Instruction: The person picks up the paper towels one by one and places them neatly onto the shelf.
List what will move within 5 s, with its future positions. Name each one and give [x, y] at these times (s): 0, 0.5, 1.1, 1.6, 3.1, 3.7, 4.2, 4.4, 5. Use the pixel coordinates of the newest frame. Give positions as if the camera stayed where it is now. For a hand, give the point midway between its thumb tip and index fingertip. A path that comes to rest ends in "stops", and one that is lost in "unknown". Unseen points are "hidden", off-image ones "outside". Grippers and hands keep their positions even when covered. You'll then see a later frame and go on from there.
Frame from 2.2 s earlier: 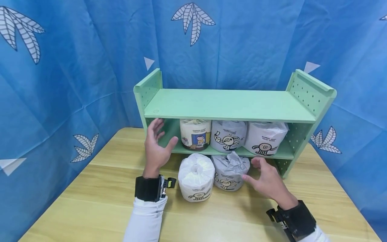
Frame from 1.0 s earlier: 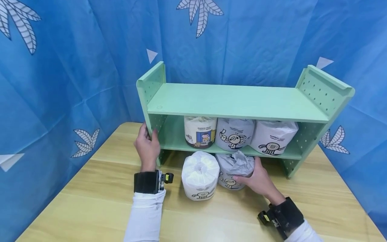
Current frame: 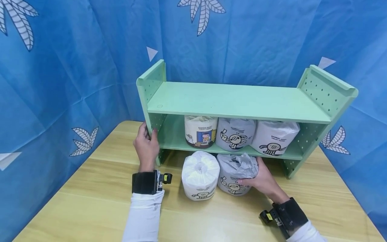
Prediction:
gray-wrapped paper roll with loose crumpled top: [236, 175] [238, 177] [240, 180] [242, 182] [244, 182] [242, 186] [243, 185] [244, 184] [247, 179]
right hand: [239, 168] [242, 170] [245, 174] [247, 176] [251, 175] [248, 176] [249, 176] [250, 175] [253, 172]

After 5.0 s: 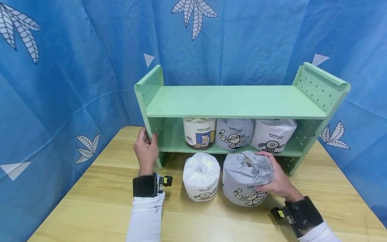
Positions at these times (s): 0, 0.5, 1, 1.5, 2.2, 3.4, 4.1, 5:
gray-wrapped paper roll with loose crumpled top: [247, 178] [249, 174] [251, 172] [253, 169] [257, 164] [261, 153] [261, 146] [265, 137]
right hand: [253, 170] [255, 166] [259, 163] [261, 161] [265, 156] [270, 144] [269, 135] [274, 126]

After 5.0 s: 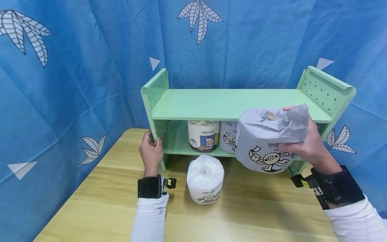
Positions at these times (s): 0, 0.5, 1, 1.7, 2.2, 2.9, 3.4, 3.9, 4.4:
gray-wrapped paper roll with loose crumpled top: [270, 139] [273, 133] [275, 126] [277, 118] [277, 107] [277, 97] [274, 92] [271, 90] [267, 88]
right hand: [278, 128] [282, 122] [282, 115] [283, 105] [282, 98] [283, 87] [281, 80] [279, 76] [275, 74]

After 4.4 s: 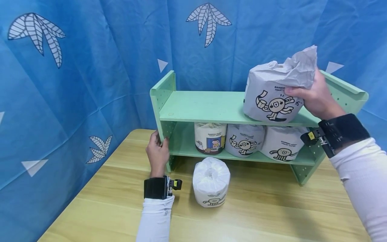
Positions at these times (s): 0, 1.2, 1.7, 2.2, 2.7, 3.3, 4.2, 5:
right hand: [285, 77] [280, 79] [286, 75] [295, 72] [312, 72] [344, 94] [344, 125] [337, 127]

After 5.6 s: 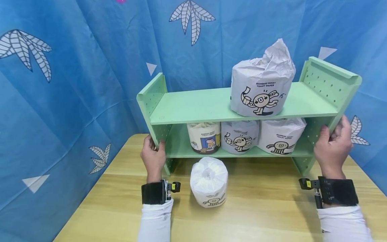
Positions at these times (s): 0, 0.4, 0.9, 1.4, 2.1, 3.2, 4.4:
left hand: [154, 137] [152, 135] [155, 135] [167, 136] [190, 149] [199, 174] [201, 180]

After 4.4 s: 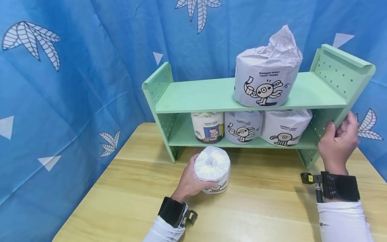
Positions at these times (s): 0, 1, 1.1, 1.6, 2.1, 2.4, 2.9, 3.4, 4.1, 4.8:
white-wrapped paper roll: [212, 170] [213, 172] [213, 172] [214, 173] [216, 171] [216, 170] [214, 167] [213, 162] [210, 154] [207, 146]
left hand: [204, 169] [203, 170] [203, 171] [204, 171] [205, 169] [205, 168] [203, 164] [202, 159] [199, 151] [196, 142]

